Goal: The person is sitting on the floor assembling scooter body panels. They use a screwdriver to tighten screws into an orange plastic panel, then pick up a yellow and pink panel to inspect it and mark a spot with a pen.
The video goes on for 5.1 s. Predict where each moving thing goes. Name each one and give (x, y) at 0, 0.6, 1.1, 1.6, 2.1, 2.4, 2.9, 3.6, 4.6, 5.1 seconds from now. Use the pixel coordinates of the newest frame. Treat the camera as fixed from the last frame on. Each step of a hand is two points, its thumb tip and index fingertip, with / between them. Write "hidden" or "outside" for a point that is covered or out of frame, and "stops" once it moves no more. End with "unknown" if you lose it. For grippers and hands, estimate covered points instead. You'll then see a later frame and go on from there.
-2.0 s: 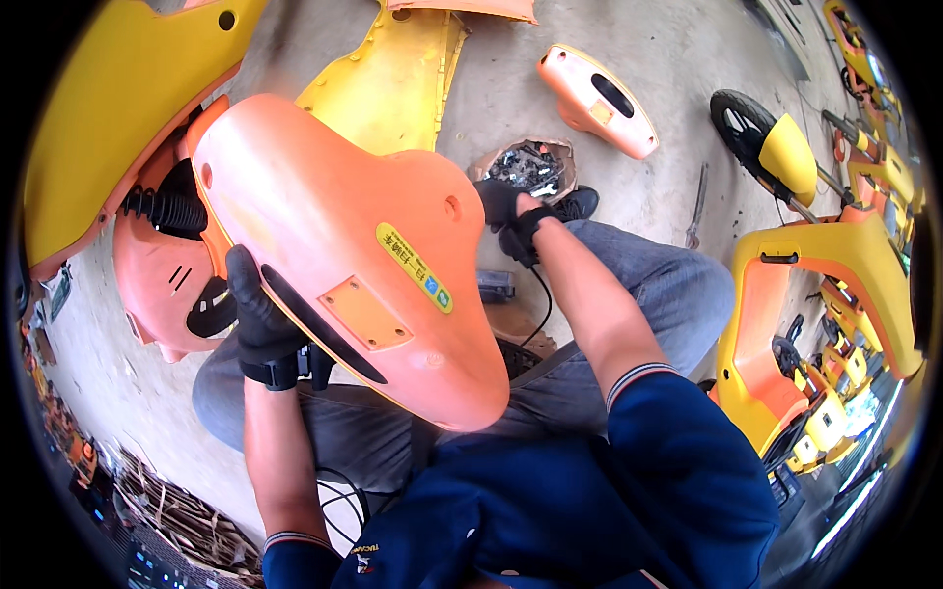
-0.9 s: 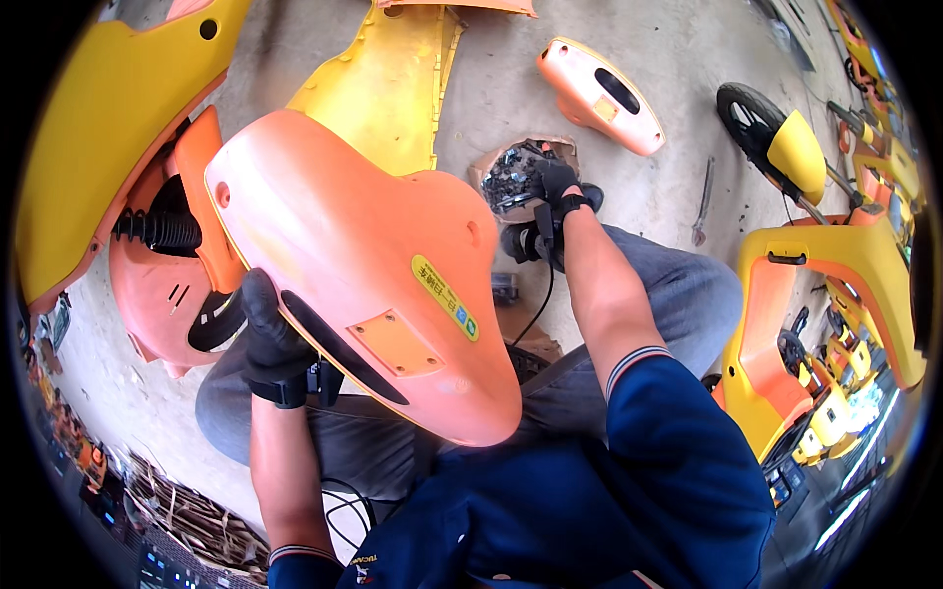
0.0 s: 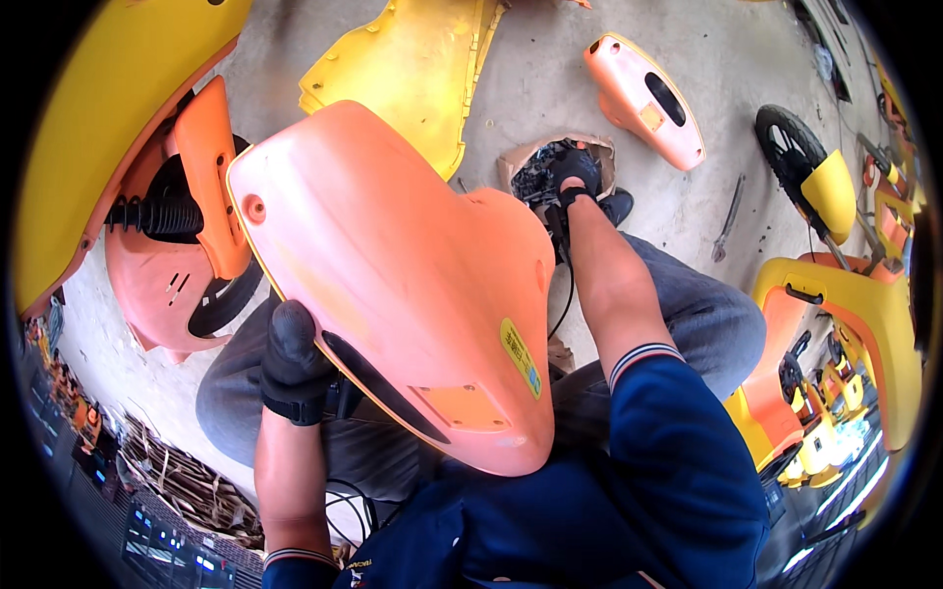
pink and yellow scooter panel: (401, 284) (407, 285) (425, 297) (470, 336) (476, 361) (482, 354) (484, 351) (477, 350) (474, 357) (474, 358)
black screwdriver: hidden hidden hidden (586, 200) (667, 185) (689, 182) (711, 179) (614, 156) (531, 282) (526, 277)
small screw: hidden hidden hidden hidden (409, 303) (458, 212) (458, 207) (445, 208) (420, 290) (422, 282)
left hand: (281, 314)/(334, 242) (294, 316)/(333, 236) (335, 292)/(354, 204) (412, 305)/(413, 208) (439, 329)/(439, 225) (441, 322)/(435, 227) (437, 313)/(435, 227) (429, 314)/(427, 226) (438, 324)/(440, 231) (440, 327)/(435, 232)
right hand: (559, 163)/(565, 161) (552, 170)/(559, 168) (561, 139)/(559, 137) (507, 257)/(478, 191) (466, 321)/(425, 279) (608, 256)/(585, 184) (709, 92)/(673, 66) (588, 185)/(581, 132) (584, 318)/(568, 241) (585, 311)/(557, 242)

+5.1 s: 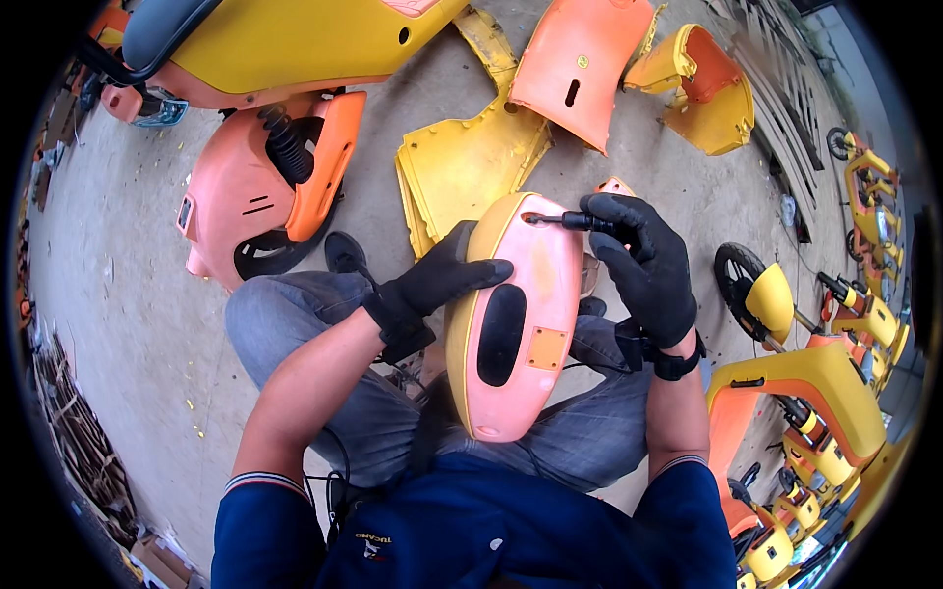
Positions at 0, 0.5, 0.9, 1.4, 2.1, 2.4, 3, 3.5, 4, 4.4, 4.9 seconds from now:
black screwdriver: (579, 221) (577, 225) (572, 227) (571, 232) (561, 238) (568, 229) (569, 230) (566, 228) (567, 226) (564, 226) (558, 226)
right hand: (600, 244)/(595, 203) (598, 248)/(596, 214) (599, 256)/(591, 224) (594, 246)/(594, 221) (582, 272)/(574, 241) (589, 259)/(588, 221) (589, 253)/(591, 222) (584, 252)/(585, 221) (580, 249)/(583, 219) (578, 242)/(584, 218) (574, 249)/(580, 225)

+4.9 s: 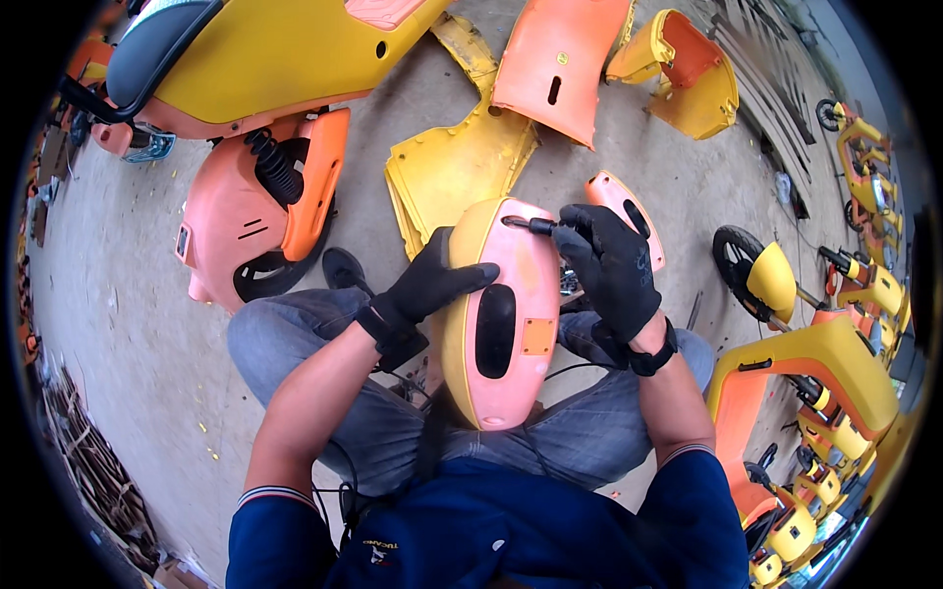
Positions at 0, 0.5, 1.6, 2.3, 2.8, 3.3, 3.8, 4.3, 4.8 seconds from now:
right hand: (561, 247)/(566, 223) (563, 249)/(565, 221) (558, 249)/(560, 222) (561, 247)/(562, 217) (552, 246)/(557, 209) (549, 240)/(557, 216) (556, 243)/(558, 213) (548, 243)/(549, 212) (554, 237)/(558, 225)

